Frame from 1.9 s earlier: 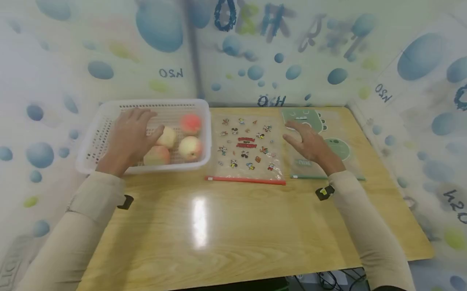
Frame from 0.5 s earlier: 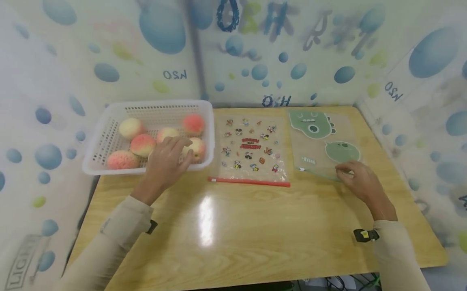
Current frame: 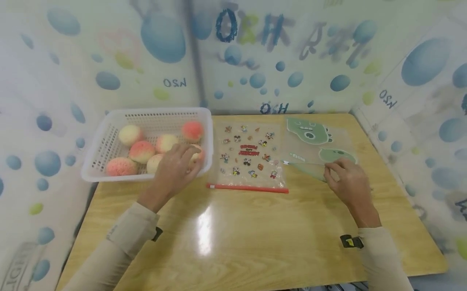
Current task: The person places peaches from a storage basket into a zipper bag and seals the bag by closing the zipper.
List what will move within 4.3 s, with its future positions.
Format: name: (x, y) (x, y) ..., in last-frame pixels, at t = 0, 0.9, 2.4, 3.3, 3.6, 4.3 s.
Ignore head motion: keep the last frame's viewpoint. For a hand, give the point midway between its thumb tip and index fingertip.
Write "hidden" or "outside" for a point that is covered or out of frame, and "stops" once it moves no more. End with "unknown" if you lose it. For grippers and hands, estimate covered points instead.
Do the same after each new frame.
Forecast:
clear zipper bag with green dinosaur print: (323, 150) (301, 154) (292, 153) (294, 161) (299, 165) (300, 167)
left hand: (197, 157) (266, 169) (255, 155) (258, 158) (259, 161) (260, 164)
right hand: (323, 167) (290, 165) (302, 174) (295, 176) (290, 177) (287, 178)

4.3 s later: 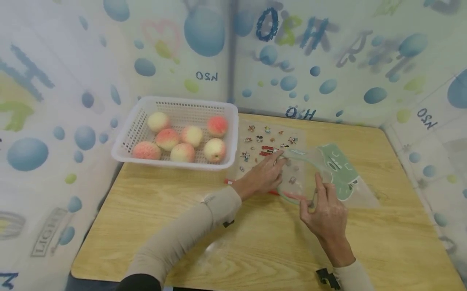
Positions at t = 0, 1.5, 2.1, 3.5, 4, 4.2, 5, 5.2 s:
yellow and pink peach: (215, 150) hidden (217, 150) (219, 147) (221, 144) (225, 142) (272, 163) (278, 166)
left hand: (280, 168) (227, 133) (218, 144) (217, 143) (218, 143) (222, 142) (267, 167) (272, 169)

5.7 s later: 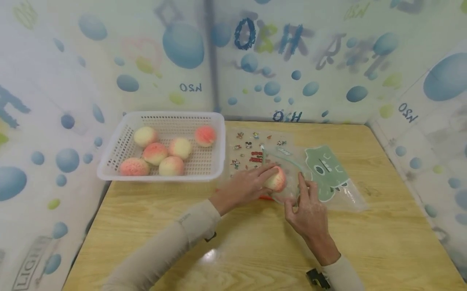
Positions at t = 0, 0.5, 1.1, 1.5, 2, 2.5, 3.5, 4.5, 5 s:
yellow and pink peach: (274, 179) (283, 186) (300, 186) (314, 173) (313, 173) (309, 175) stops
left hand: (272, 181) (278, 184) (268, 185) (255, 184) (241, 176) (227, 166) (177, 153) (170, 162) (170, 162)

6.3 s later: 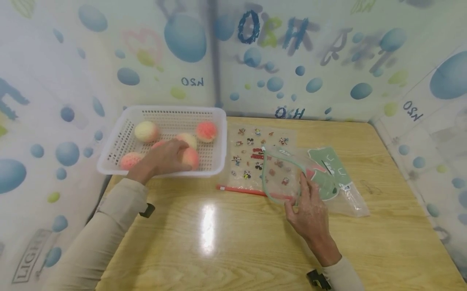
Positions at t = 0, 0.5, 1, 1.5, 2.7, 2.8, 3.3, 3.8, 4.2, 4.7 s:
pink and yellow peach: (189, 158) (194, 157) (201, 155) (208, 153) (249, 166) (251, 169) (266, 182) (274, 189) (286, 190) (286, 176)
left hand: (186, 158) (191, 156) (200, 155) (205, 155) (244, 171) (250, 176) (263, 188) (272, 194) (277, 189) (265, 184)

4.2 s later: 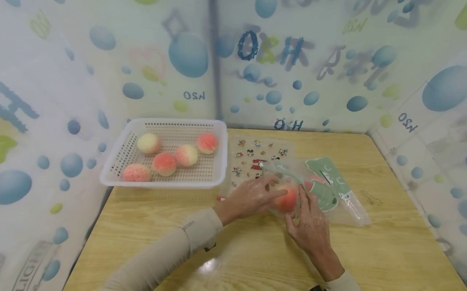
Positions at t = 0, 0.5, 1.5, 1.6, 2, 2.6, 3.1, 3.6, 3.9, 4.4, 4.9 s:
pink and yellow peach: (285, 198) (285, 184) stops
left hand: (277, 198) (265, 193) (239, 182) (237, 180) (222, 170) (193, 158) (169, 156) (167, 160) stops

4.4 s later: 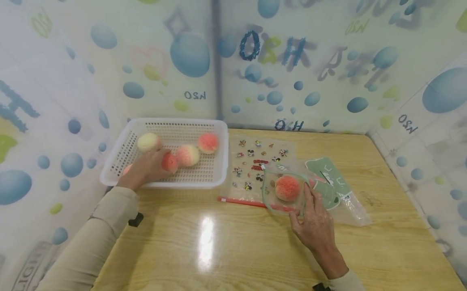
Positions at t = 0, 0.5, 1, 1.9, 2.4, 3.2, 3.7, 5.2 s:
mostly red peach: (167, 162) (171, 163) (176, 164) (189, 159) (200, 158) (223, 162) (250, 174) (272, 199)
left hand: (167, 161) (170, 161) (176, 163) (192, 158) (200, 158) (221, 161) (247, 175) (268, 199)

